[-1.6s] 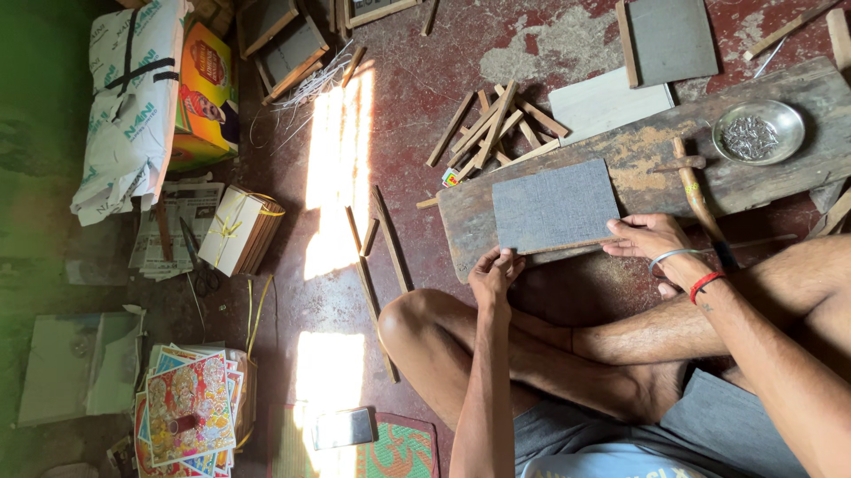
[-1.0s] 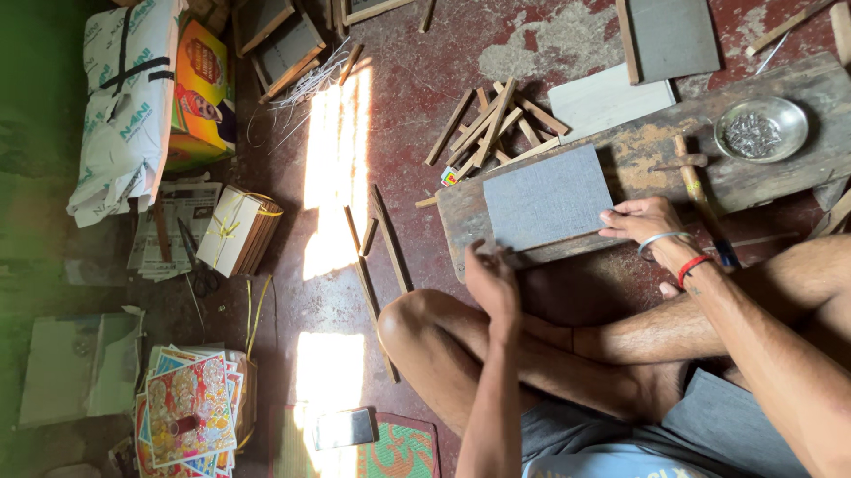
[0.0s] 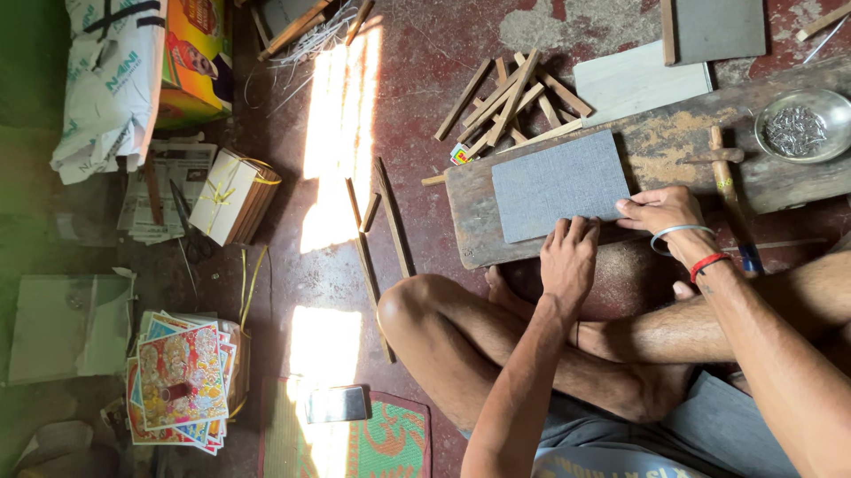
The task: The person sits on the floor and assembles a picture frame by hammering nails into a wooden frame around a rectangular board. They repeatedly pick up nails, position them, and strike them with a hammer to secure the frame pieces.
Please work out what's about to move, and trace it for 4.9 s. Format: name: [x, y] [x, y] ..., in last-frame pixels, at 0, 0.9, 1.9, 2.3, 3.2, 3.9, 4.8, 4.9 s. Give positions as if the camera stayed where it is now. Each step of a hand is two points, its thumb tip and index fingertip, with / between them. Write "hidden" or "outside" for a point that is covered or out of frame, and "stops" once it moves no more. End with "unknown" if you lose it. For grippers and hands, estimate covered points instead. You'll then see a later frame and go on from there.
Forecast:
left hand: [585, 240]/[593, 219] [576, 245]/[588, 222] [579, 235]/[589, 209] [578, 231]/[588, 206] [571, 231]/[582, 203] [566, 231]/[582, 205] [569, 231]/[585, 206] [573, 233]/[586, 208]
right hand: [623, 203]/[627, 203] [620, 210]/[627, 208] [633, 218]/[635, 207] [631, 215]/[634, 202] [826, 109]/[826, 111] [815, 121]/[820, 118] [815, 108]/[821, 108] [754, 135]/[756, 132]

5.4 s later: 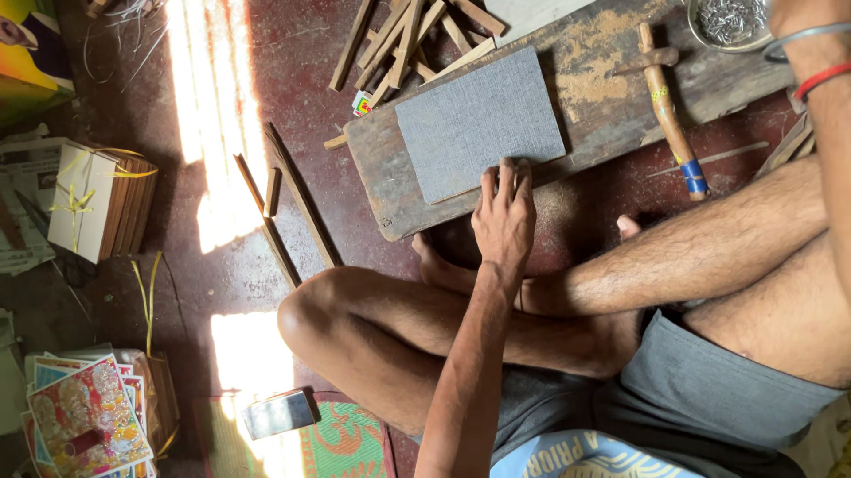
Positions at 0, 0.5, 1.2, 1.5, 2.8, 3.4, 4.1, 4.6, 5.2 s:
grey rectangular board: [480, 125] [480, 125] [476, 128] [476, 128] [472, 126] [465, 116] [451, 133] [463, 117] [472, 116]
long pale wooden strip: [460, 62] [460, 62] [460, 62] [460, 62] [460, 62] [435, 75] [490, 23] stops
short light wooden stick: [335, 142] [335, 142] [335, 142] [335, 142] [335, 142] [335, 142] [335, 142] [282, 75] [570, 13]
left hand: [517, 192]/[520, 164] [520, 195]/[525, 166] [515, 195]/[520, 166] [515, 195]/[520, 167] [513, 171]/[515, 153] [516, 180]/[520, 149] [521, 188]/[520, 152] [538, 187]/[532, 164] [521, 173]/[519, 149]
right hand: [736, 5]/outside [604, 118]/[597, 112] [571, 146]/[565, 138] [568, 149]/[564, 140] [590, 124]/[588, 114] [486, 46]/[484, 38] [389, 66]/[387, 51] [293, 87]/[292, 91] outside

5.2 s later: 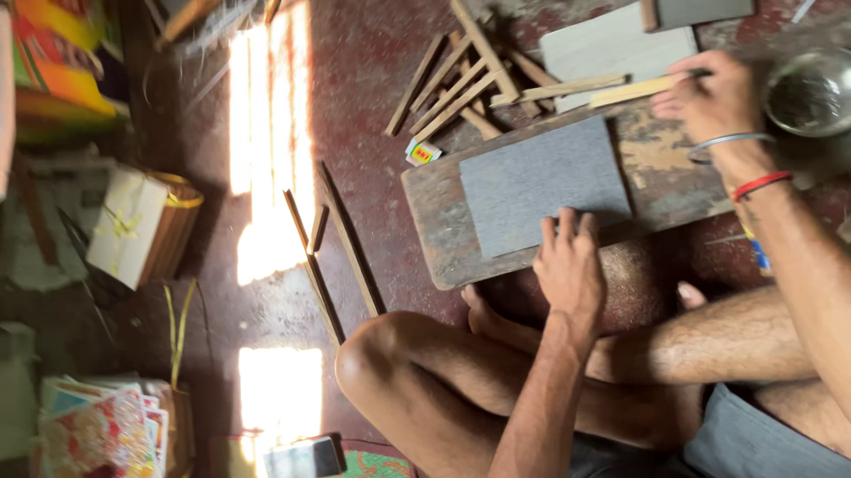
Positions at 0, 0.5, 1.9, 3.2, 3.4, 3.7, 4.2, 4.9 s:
grey rectangular board: [545, 186] [559, 188] [556, 197] [569, 186] stops
hammer with blue-taped wooden handle: [758, 250] [758, 250] [758, 250] [758, 250] [758, 250] [758, 250] [777, 191] [770, 201]
short light wooden stick: [638, 90] [620, 128] hidden hidden hidden hidden hidden hidden
left hand: [584, 239]/[584, 217] [583, 242]/[590, 227] [580, 238]/[586, 230] [636, 307]/[647, 293] [637, 305]/[636, 298] [634, 308]/[631, 296] [626, 299]/[620, 290] [640, 314]/[637, 306]
right hand: [674, 76]/[669, 69] [630, 134]/[620, 122] [673, 182]/[674, 179] [659, 300]/[647, 294] [645, 299]/[639, 297] [674, 272]/[676, 268] [736, 203]/[772, 179] [650, 307]/[643, 304]

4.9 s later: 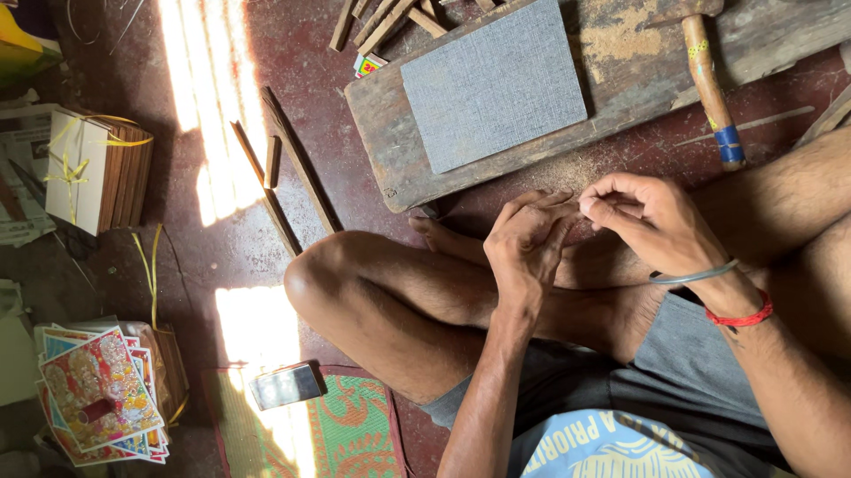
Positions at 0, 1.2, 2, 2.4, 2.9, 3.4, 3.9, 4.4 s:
hammer with blue-taped wooden handle: [703, 73] [697, 63] [705, 55] [627, 106] [614, 127] [612, 127] [606, 131] [621, 123]
left hand: [575, 215]/[571, 207] [588, 125]/[576, 119] [584, 124]/[575, 118] [583, 125]/[575, 114] stops
right hand: [588, 208]/[583, 207] [684, 90]/[723, 51] [692, 73]/[713, 44] [629, 131]/[629, 99] [620, 149]/[626, 119] [618, 150]/[626, 116] [620, 152]/[629, 119] [625, 148]/[630, 116]

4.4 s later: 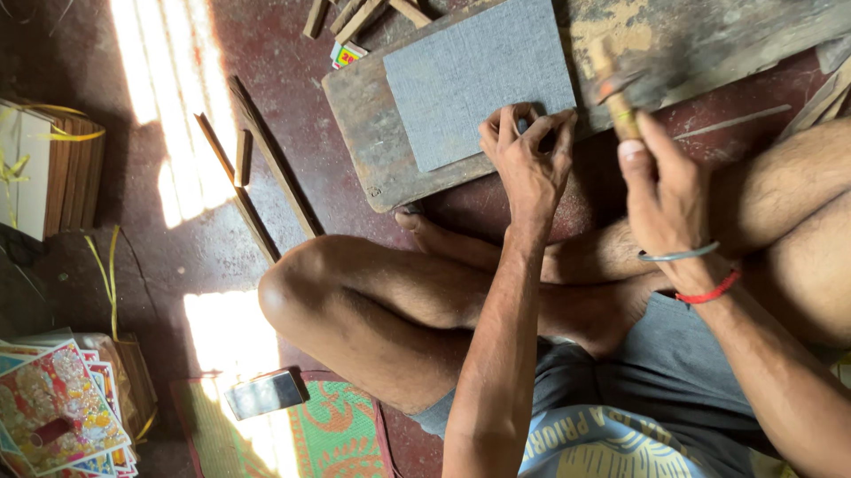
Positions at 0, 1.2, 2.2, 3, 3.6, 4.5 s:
hammer with blue-taped wooden handle: [625, 119] [615, 123] [616, 121] [597, 130] [631, 109] [598, 119]
left hand: [573, 123]/[567, 115] [572, 126]/[569, 111] [538, 152]/[548, 122] [541, 154]/[554, 116] stops
right hand: [624, 144]/[627, 111] [618, 149]/[624, 113] [615, 147]/[627, 110] [601, 143]/[621, 105] [616, 141]/[625, 106] [601, 133]/[613, 96]

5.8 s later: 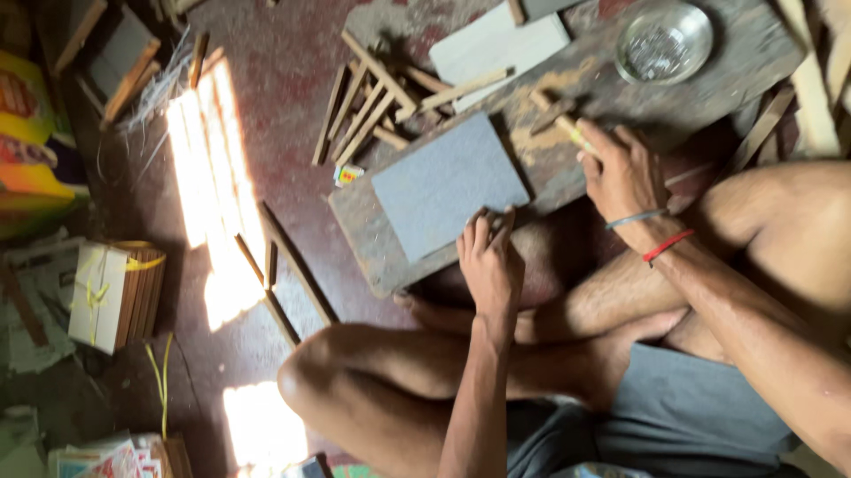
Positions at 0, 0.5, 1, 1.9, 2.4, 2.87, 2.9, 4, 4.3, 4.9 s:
hammer with blue-taped wooden handle: [577, 135] [598, 145] stops
left hand: [503, 240]/[510, 208] [502, 232]/[507, 202] [500, 242]/[506, 209] [558, 320]/[553, 299] [534, 343]/[531, 331] [406, 262]/[407, 259] [402, 256]/[401, 255] [389, 260]/[395, 261] [388, 267]/[390, 263] [420, 253]/[415, 248]
right hand: [580, 153]/[580, 122] [673, 49]/[668, 47] [682, 40]/[687, 35] [573, 288]/[572, 281] [546, 321]/[545, 310] [453, 248]/[447, 235] [445, 248]/[439, 236] [426, 254]/[416, 250] [428, 256]/[418, 253] [439, 248]/[425, 246]

